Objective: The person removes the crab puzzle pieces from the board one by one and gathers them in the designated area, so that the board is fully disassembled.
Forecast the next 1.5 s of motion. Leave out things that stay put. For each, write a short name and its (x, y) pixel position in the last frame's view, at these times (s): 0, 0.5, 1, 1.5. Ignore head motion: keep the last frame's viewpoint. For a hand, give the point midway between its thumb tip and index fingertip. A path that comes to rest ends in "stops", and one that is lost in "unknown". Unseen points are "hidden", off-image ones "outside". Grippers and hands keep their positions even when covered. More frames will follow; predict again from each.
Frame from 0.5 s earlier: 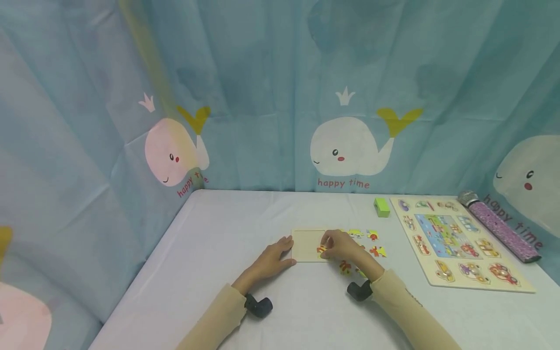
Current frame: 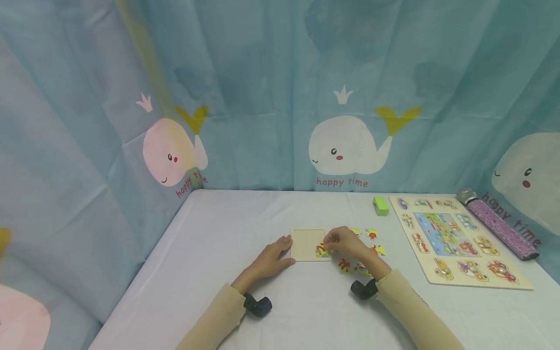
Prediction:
yellow and red crab puzzle piece: (322, 250) (335, 246) (388, 255) (384, 267)
right hand: (321, 248) (336, 246) (386, 255) (385, 266)

